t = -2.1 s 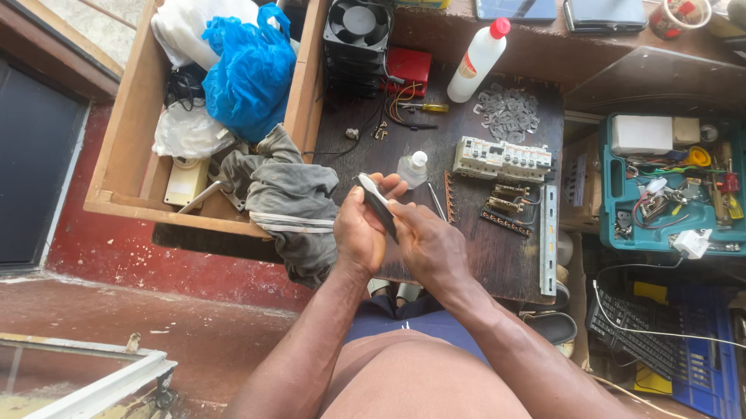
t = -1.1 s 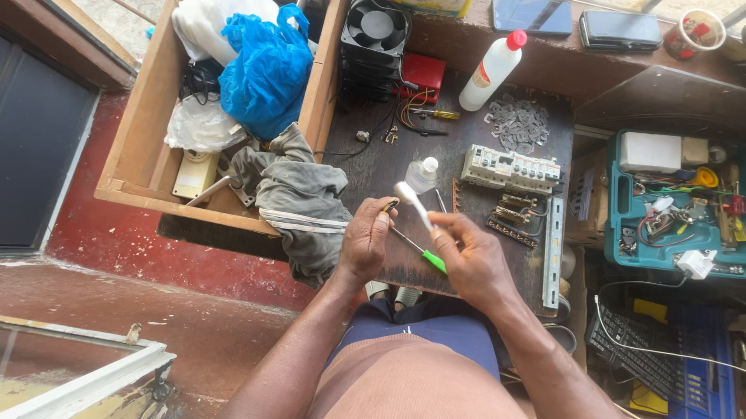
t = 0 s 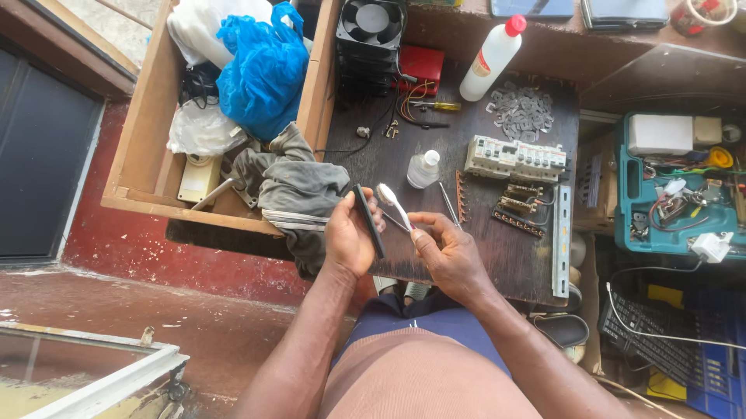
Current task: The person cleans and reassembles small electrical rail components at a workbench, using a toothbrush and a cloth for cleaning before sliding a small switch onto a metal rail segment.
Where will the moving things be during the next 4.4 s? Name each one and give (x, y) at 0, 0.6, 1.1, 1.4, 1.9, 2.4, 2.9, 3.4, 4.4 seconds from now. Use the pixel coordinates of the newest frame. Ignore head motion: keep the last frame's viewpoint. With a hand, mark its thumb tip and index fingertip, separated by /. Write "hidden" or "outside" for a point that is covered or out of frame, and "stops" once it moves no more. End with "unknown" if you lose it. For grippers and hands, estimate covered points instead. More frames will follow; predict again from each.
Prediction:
white and purple toothbrush: (404, 218) (398, 255) (410, 247) (406, 245) (387, 209) (390, 206) (407, 250) (392, 210) (400, 253)
black plastic rail strip: (369, 221) (354, 203) (356, 196) (359, 195) (375, 205) (383, 215) (346, 180) (370, 192) (352, 195)
left hand: (349, 192)/(369, 192) (333, 177)/(349, 168) (327, 175)/(341, 170) (333, 172)/(352, 162) (349, 176)/(363, 162) (362, 181)/(376, 168) (317, 154)/(330, 140) (343, 163)/(359, 150) (325, 165)/(345, 151)
right hand: (414, 233)/(407, 219) (409, 265)/(403, 251) (415, 257)/(412, 241) (411, 255)/(407, 240) (397, 228)/(393, 215) (399, 224)/(397, 208) (412, 258)/(409, 242) (401, 234)/(397, 218) (410, 262)/(407, 246)

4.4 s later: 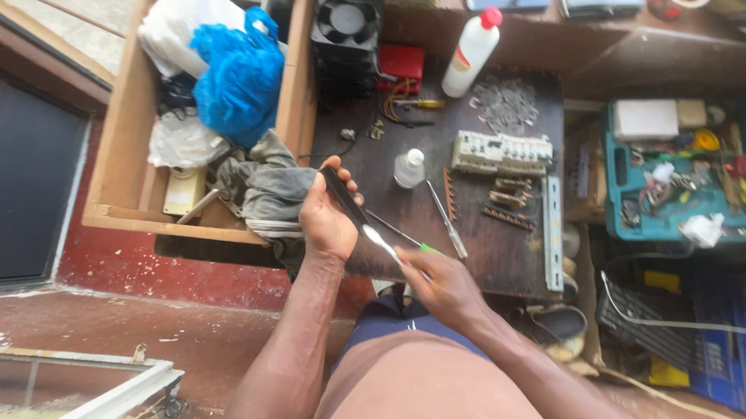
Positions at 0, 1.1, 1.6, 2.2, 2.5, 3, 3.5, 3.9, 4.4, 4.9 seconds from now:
white and purple toothbrush: (395, 256) (380, 233) (419, 234) (423, 215) (436, 210) (433, 210) (408, 178) (377, 178) (387, 176) (398, 209)
black plastic rail strip: (345, 200) (357, 212) (387, 239) (388, 227) (400, 219) (397, 215) (368, 184) (339, 171) (334, 175) (309, 165)
grey cloth with white stripes: (276, 196) (276, 196) (276, 196) (276, 196) (297, 210) (316, 224) (293, 192) (285, 190) (283, 191) (290, 196)
left hand: (316, 172)/(336, 157) (329, 184)/(347, 175) (363, 217)/(379, 208) (283, 152)/(274, 139) (265, 138)/(260, 136) (320, 157)/(312, 173) (343, 199)/(355, 189) (341, 187)/(331, 163) (330, 182)/(331, 174) (313, 176)/(307, 170)
right hand: (405, 264)/(402, 249) (391, 250)/(388, 234) (407, 249)/(405, 245) (405, 239)/(401, 236) (415, 232)/(413, 230) (410, 225)/(409, 223) (380, 200)/(380, 197) (352, 207)/(348, 193) (363, 195)/(359, 192) (400, 217)/(403, 201)

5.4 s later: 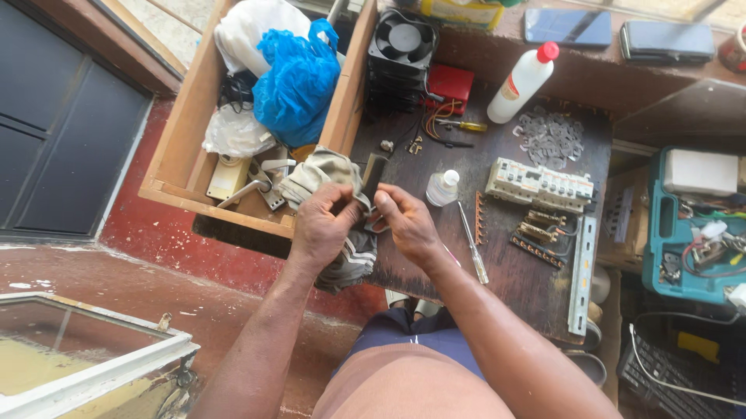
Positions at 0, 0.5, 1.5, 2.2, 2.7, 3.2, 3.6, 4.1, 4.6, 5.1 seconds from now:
black plastic rail strip: (369, 190) (418, 235) (439, 245) (430, 250) (422, 244) (415, 247) (416, 250) (412, 250) (403, 245) (400, 247)
small white wiping scrap: hidden hidden (408, 163) (448, 260) (434, 253) (424, 253) (421, 253) (430, 250) (429, 239) hidden
clear-handled screwdriver: (473, 244) (473, 244) (473, 244) (473, 244) (473, 244) (473, 244) (473, 244) (473, 244) (472, 235) (431, 241)
left hand: (366, 202)/(361, 191) (294, 133)/(295, 94) (406, 165)/(405, 161) (424, 251)/(418, 247) (429, 245)/(416, 249) (416, 240)/(428, 235) (414, 248)/(428, 235) (410, 251)/(423, 236) (395, 236)/(412, 231) (386, 235)/(410, 234)
right hand: (381, 196)/(373, 187) (425, 225)/(418, 231) (441, 238)/(446, 236) (451, 259)/(450, 254) (437, 255)/(438, 251) (425, 264)/(428, 259) (422, 269)/(423, 261) (464, 247)/(465, 240) (482, 252)/(487, 243) (437, 241)/(438, 237)

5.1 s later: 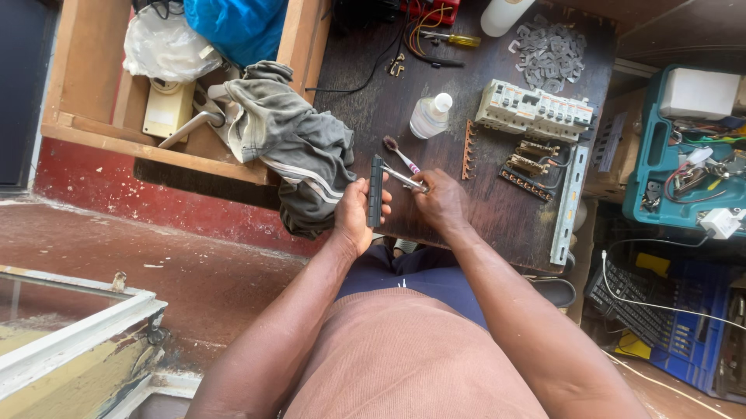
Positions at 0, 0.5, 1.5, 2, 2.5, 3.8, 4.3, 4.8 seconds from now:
black plastic rail strip: (375, 192) (384, 185) (389, 180) (386, 178) (379, 175) (385, 151) (387, 151) (393, 157)
small white wiping scrap: hidden hidden (403, 184) (402, 183) (398, 177) (406, 152) (405, 149) (411, 155)
clear-handled screwdriver: (410, 182) (397, 191) (423, 208) (421, 208) (413, 208) (420, 190) (428, 185) (426, 182)
left hand: (359, 179)/(386, 177) (367, 174)/(393, 168) (387, 177)/(401, 165) (384, 176)/(398, 163) (376, 174)/(390, 160) (381, 150)/(392, 132) (381, 149)/(394, 130) (388, 153)/(401, 134)
right hand: (415, 184)/(416, 179) (391, 195)/(397, 191) (431, 218)/(426, 203) (432, 215)/(426, 204) (426, 215)/(416, 205) (426, 205)/(423, 189) (437, 202)/(433, 180) (439, 198)/(430, 178)

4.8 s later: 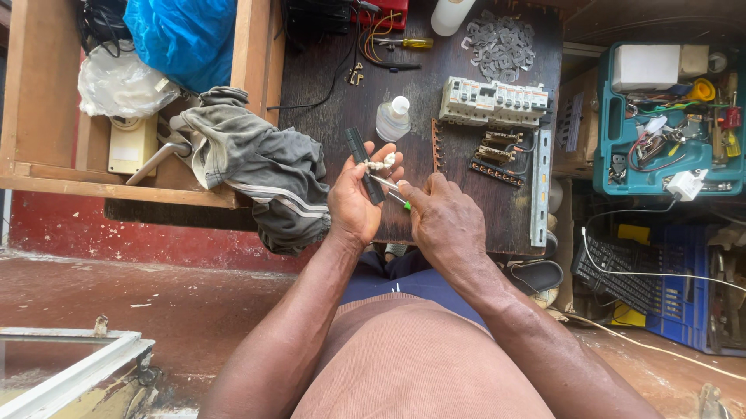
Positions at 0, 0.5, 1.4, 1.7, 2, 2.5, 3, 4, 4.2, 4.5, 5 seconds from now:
black plastic rail strip: (365, 166) (369, 165) (374, 172) (376, 173) (381, 179) (381, 178) (378, 173) (356, 158) (360, 157) (379, 171) (375, 169)
small white wiping scrap: (381, 163) (379, 161) (383, 167) (385, 167) (384, 161) (385, 156) (385, 160) (383, 188) (381, 181) (379, 147) (377, 157)
clear-handled screwdriver: (399, 189) (396, 178) (404, 178) (406, 175) (404, 169) (401, 165) (400, 168) (401, 202) (396, 186) (395, 160) (409, 162)
left hand: (359, 164)/(371, 144) (363, 165)/(376, 143) (369, 174)/(381, 150) (372, 174)/(385, 155) (381, 178)/(393, 166) (383, 179)/(394, 160) (378, 174)/(390, 155) (340, 150)/(357, 133) (348, 150)/(366, 134) (370, 161)/(383, 146) (367, 156)/(382, 143)
right hand: (412, 203)/(402, 184) (407, 196)/(398, 180) (416, 196)/(407, 175) (414, 186)/(407, 168) (411, 182)/(406, 166) (412, 184)/(407, 164) (407, 189)/(401, 173) (411, 213)/(401, 197) (408, 202)/(400, 186) (401, 173)/(396, 156) (402, 189)/(399, 170)

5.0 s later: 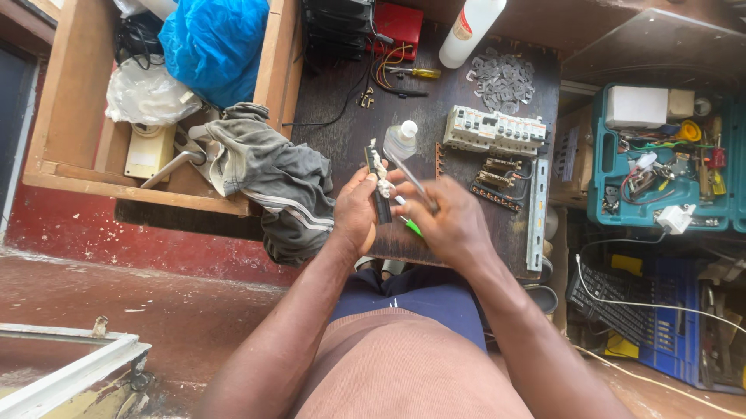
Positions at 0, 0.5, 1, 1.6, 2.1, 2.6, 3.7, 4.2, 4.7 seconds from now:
small white wiping scrap: (381, 173) (386, 180) (396, 173) hidden hidden hidden (382, 211) (382, 208) hidden
clear-handled screwdriver: (413, 180) (399, 159) (402, 149) (406, 149) (377, 200) (380, 175) (406, 200) (398, 216) (400, 182)
left hand: (372, 173)/(386, 161) (380, 182)/(399, 174) (386, 184)/(404, 178) (379, 177)/(400, 177) (369, 172)/(389, 167) (367, 157)/(386, 153) (361, 158)/(379, 152) (369, 170)/(377, 159) (371, 175)/(381, 164)
right hand: (405, 205)/(402, 187) (394, 185)/(399, 176) (400, 169)/(397, 157) (396, 163)/(393, 155) (381, 203)/(380, 191) (382, 184)/(381, 173) (392, 216)/(390, 208) (388, 216)/(396, 217) (388, 191)/(395, 193)

